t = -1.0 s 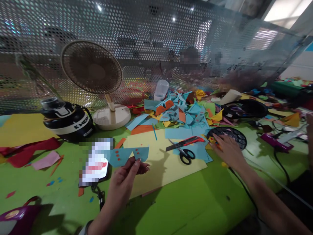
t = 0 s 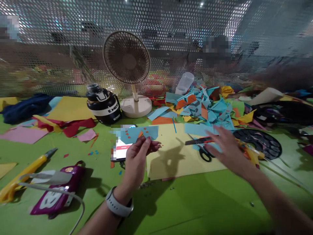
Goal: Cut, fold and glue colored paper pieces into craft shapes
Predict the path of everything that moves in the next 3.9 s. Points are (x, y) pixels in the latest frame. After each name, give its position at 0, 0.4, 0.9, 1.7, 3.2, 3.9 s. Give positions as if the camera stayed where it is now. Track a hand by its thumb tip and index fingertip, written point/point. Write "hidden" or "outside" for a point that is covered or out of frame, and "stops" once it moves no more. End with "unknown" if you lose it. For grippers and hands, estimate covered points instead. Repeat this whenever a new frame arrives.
blue paper cutout with orange dots: (137, 134) (130, 132) stops
left hand: (152, 139)/(152, 140) (147, 137)/(146, 138) stops
right hand: (206, 145)/(205, 133) (163, 168)/(162, 147) (160, 160)/(161, 139) (156, 147)/(160, 134) unknown

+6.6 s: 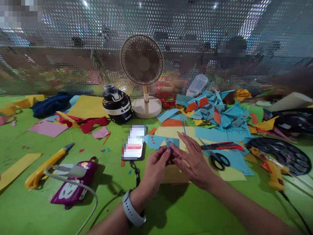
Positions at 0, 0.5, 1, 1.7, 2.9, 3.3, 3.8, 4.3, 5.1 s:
blue paper cutout with orange dots: (161, 142) (167, 144) (167, 149) (171, 144) (181, 152) (179, 155) (202, 141) (222, 87) hidden
black-handled scissors: (217, 158) (217, 158) (217, 158) (217, 158) (217, 158) (217, 158) (217, 158) (217, 158) (227, 147)
left hand: (175, 149)/(175, 148) (178, 151)/(177, 153) (184, 155)/(182, 156) (188, 161)/(183, 153) (169, 142)/(166, 151) (166, 142)/(162, 154) (161, 140)/(161, 141) (166, 144)/(166, 145) (193, 199)/(194, 170)
right hand: (176, 161)/(169, 144) (187, 143)/(181, 137) (183, 149)/(181, 137) (186, 146)/(184, 136) (196, 142)/(190, 136) (195, 146)/(188, 132) (217, 131)/(208, 125) (223, 88)/(223, 81) (208, 158)/(200, 149)

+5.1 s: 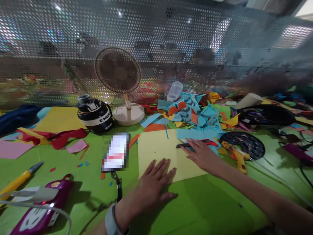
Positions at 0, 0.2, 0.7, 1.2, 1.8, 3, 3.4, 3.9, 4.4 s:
red utility knife: (198, 144) (199, 136) (210, 134) stops
light blue paper rectangle: (190, 134) (191, 129) (202, 124) stops
left hand: (175, 197)/(176, 170) (174, 198)/(176, 170) (171, 210)/(175, 175) (173, 211)/(174, 174) (172, 211)/(173, 177) (168, 213)/(173, 179) (167, 220)/(173, 182) (161, 215)/(169, 181) (162, 187)/(166, 172)
right hand: (189, 156)/(182, 148) (192, 142)/(185, 138) (163, 167)/(158, 155) (138, 167)/(134, 151) (147, 176)/(145, 157) (163, 147)/(161, 136) (177, 138)/(173, 131) (204, 174)/(195, 162) (208, 168)/(195, 163)

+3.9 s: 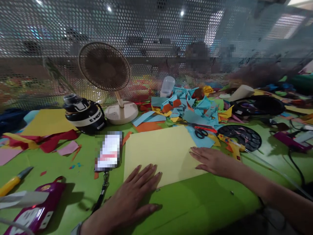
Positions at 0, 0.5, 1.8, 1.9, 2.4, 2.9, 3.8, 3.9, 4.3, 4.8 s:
large pale yellow paper sheet: (162, 155) (162, 154) (171, 142) (173, 153) (169, 157) (165, 148) (165, 150) (166, 150) (165, 147) (166, 144)
left hand: (155, 208)/(162, 175) (156, 182)/(160, 167) (135, 155)/(144, 146) (132, 162)/(143, 153) (148, 180)/(166, 164) (155, 160)/(146, 173) (149, 161)/(141, 172) (149, 162)/(142, 172) (148, 156)/(141, 165) (154, 156)/(148, 164)
right hand: (197, 166)/(189, 155) (201, 160)/(188, 156) (210, 140)/(202, 135) (206, 158)/(194, 158) (195, 179)/(181, 176) (190, 156)/(188, 141) (173, 190)/(171, 166) (175, 190)/(171, 168) (178, 166)/(172, 156) (185, 161)/(175, 147)

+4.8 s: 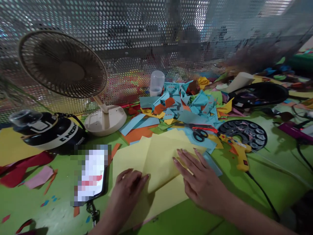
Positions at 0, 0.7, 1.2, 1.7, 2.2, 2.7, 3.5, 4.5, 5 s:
left hand: (147, 175)/(141, 186) (151, 183)/(147, 193) (151, 180)/(143, 193) (152, 181)/(142, 194) (151, 180)/(141, 191) (150, 179)/(141, 190) (150, 178)/(141, 189) stops
right hand: (185, 176)/(172, 160) (187, 150)/(184, 151) (189, 152)/(190, 155) (174, 197)/(171, 168) (173, 190)/(172, 163) (186, 190)/(184, 162) (186, 184)/(183, 161) stops

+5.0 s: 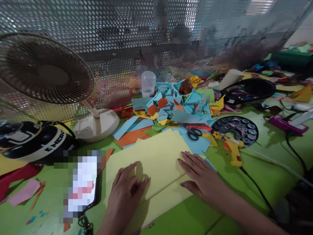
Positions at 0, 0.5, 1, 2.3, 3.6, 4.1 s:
large pale yellow paper sheet: (152, 163) (150, 163) (152, 165) (155, 165) (148, 172) (145, 174)
left hand: (145, 181)/(136, 193) (141, 186)/(160, 172) (137, 185)/(159, 172) (184, 191)/(184, 171) outside/(140, 216) outside/(135, 221)
right hand: (182, 183)/(178, 162) (180, 187)/(178, 161) (194, 181)/(196, 154) (186, 192)/(185, 163) (192, 187)/(193, 159) (161, 158)/(164, 144)

